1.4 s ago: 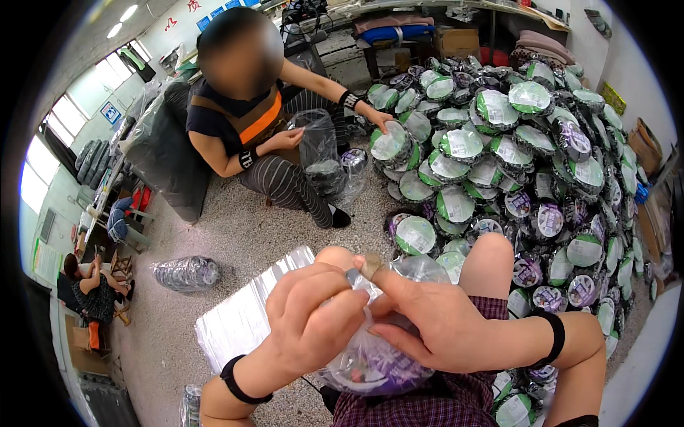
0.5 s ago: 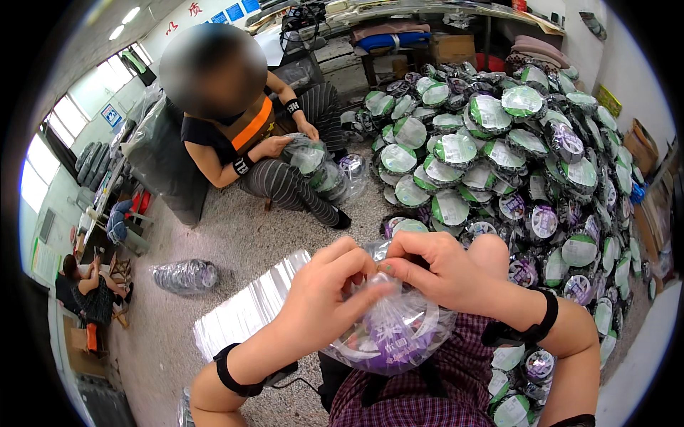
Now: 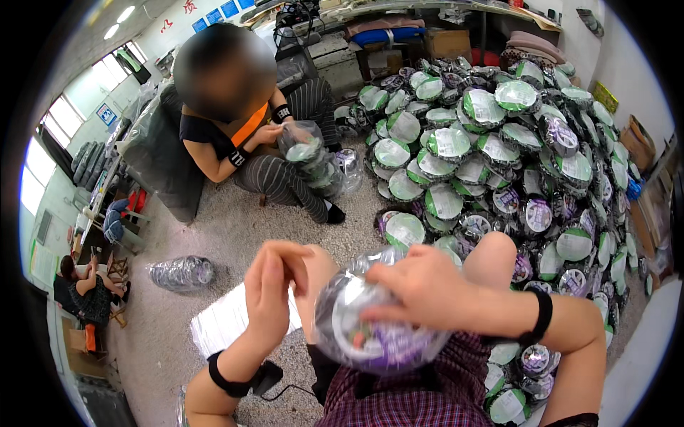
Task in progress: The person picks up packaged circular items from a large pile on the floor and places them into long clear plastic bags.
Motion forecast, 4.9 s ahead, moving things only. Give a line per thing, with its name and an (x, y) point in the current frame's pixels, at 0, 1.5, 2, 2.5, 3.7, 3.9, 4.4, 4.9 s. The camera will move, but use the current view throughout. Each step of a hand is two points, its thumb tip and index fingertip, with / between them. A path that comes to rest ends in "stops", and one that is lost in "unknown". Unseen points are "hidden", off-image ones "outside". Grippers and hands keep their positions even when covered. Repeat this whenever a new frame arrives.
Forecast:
filled clear bag of round packs: (379, 315) (211, 413) (176, 307) stops
long clear plastic bag: hidden hidden (257, 310) (259, 300) (437, 278) (421, 246) (433, 248) (445, 279)
bunch of round seaweed packs: hidden hidden hidden hidden (568, 242) (563, 249) (560, 254) (455, 351)
left hand: (275, 261)/(307, 255) (262, 408)/(270, 410) (311, 301)/(309, 303) (279, 285)/(286, 284) (366, 235)/(379, 238) (365, 216)/(372, 219) (380, 221)/(386, 225) (412, 338)/(412, 324)
right hand: (370, 311)/(383, 276) (326, 377)/(302, 351) (332, 351)/(318, 339) (325, 335)/(320, 327) (563, 245)/(579, 227) (570, 257)/(583, 246) (563, 280)/(559, 277) (495, 348)/(492, 324)

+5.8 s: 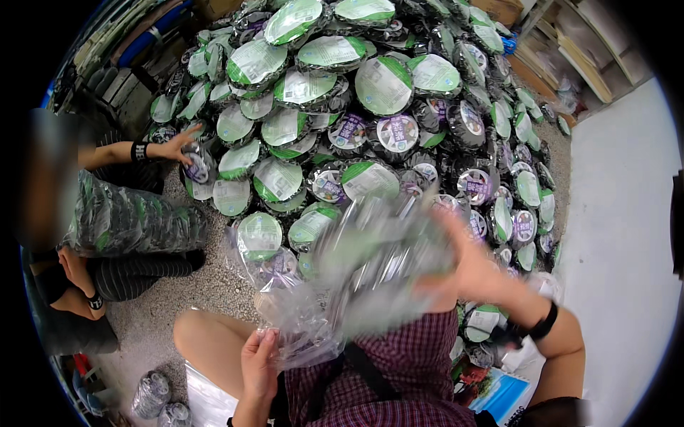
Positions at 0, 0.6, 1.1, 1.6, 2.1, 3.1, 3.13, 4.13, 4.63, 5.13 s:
long clear plastic bag: (294, 315) (272, 307) (272, 346) (338, 366) (313, 337) (270, 303) (270, 303) (291, 349) (333, 339) (309, 304)
bunch of round seaweed packs: (379, 265) (390, 140) (293, 335) (318, 303) (308, 322) (266, 297) (264, 298) hidden hidden hidden
bunch of round seaweed packs: hidden hidden hidden hidden hidden (350, 262) (344, 259) (306, 340) (326, 323) (304, 314)
left hand: (271, 334)/(279, 331) (244, 323)/(266, 314) (294, 383)/(301, 364) outside (334, 366)/(340, 347) (293, 346)/(300, 328) (291, 347)/(298, 330) (286, 358)/(294, 348) (327, 339)/(330, 335) (328, 327)/(325, 328)
right hand: (418, 280)/(418, 219) (408, 168)/(411, 142) (306, 340)/(308, 314) (327, 298)/(313, 286) (346, 344)/(344, 338) (343, 260)/(337, 235) (337, 256)/(333, 232) (316, 335)/(312, 312) (365, 365)/(359, 347) (365, 223)/(389, 209)

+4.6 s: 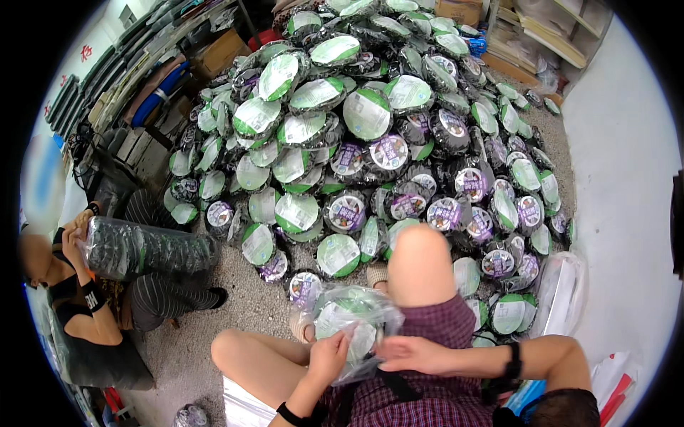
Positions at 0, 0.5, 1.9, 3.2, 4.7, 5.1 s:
long clear plastic bag: (353, 331) (334, 322) (340, 340) (316, 403) (317, 313) (320, 314)
bunch of round seaweed packs: (348, 326) (330, 326) (342, 341) hidden hidden hidden
bunch of round seaweed packs: (371, 239) (374, 241) (454, 253) (315, 352) (321, 321) (321, 321)
left hand: (350, 339)/(354, 337) (354, 335)/(352, 337) (315, 325)/(323, 329) (161, 410)/(172, 375) (337, 318)/(336, 319) (344, 321)/(343, 321)
right hand: (387, 355)/(381, 341) (375, 239)/(395, 224) (470, 255)/(459, 254) (410, 415)/(416, 407) (396, 251)/(406, 229) (401, 259)/(418, 238)

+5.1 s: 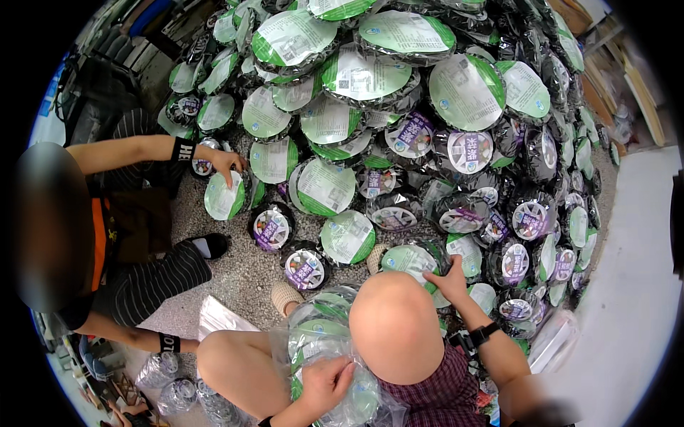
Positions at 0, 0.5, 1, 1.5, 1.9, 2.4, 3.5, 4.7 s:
long clear plastic bag: (326, 352) (313, 337) (315, 365) outside outside outside outside (297, 314)
bunch of round seaweed packs: (323, 347) (310, 339) (310, 361) outside hidden hidden hidden hidden
bunch of round seaweed packs: (415, 265) (375, 255) (382, 245) (399, 408) outside outside outside hidden
left hand: (353, 368)/(352, 367) (351, 365)/(350, 360) (348, 364)/(348, 360) outside/(233, 412) outside outside outside (330, 351)/(343, 329)
right hand: (427, 277)/(452, 256) (388, 263)/(401, 229) (390, 245)/(399, 229) outside/(457, 413) outside outside/(390, 415) outside (357, 226)/(338, 202)

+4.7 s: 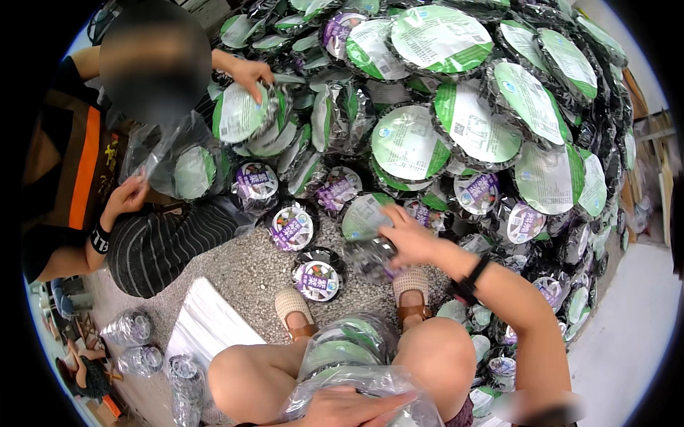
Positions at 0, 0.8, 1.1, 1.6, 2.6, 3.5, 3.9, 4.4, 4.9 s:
long clear plastic bag: (353, 374) outside outside hidden outside outside outside outside outside
bunch of round seaweed packs: (372, 259) outside outside hidden hidden outside hidden outside outside

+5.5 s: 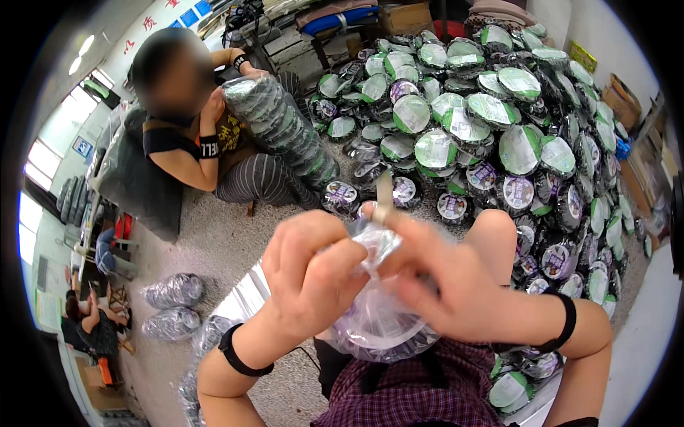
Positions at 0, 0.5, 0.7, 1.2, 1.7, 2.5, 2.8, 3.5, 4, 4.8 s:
long clear plastic bag: (383, 299) (362, 280) (238, 288) (196, 342) (196, 342) (196, 342) hidden hidden hidden hidden
long clear plastic bag: hidden hidden hidden (250, 314) (260, 313) (351, 179) (416, 212) (421, 285) (417, 284) (463, 186)
bunch of round seaweed packs: (383, 304) (330, 289) hidden hidden hidden hidden hidden hidden hidden hidden
bunch of round seaweed packs: hidden hidden hidden hidden hidden (487, 111) (487, 111) (487, 111) (490, 113) (462, 206)
left hand: (360, 261)/(356, 254) (310, 261)/(298, 238) (121, 366)/(115, 350) (252, 378)/(255, 379) (315, 308)/(314, 312) (412, 226)/(412, 224) (422, 267)/(426, 256) (367, 212)/(369, 216) (367, 248)/(365, 264) (425, 191)/(444, 200)
right hand: (389, 295)/(384, 245) (435, 209)/(431, 179) (469, 197)/(465, 179) (476, 217)/(472, 209) (512, 244)/(514, 234) (444, 217)/(442, 203) (448, 259)/(450, 263) (506, 320)/(497, 318) (508, 118)/(506, 136) (481, 238)/(504, 186)

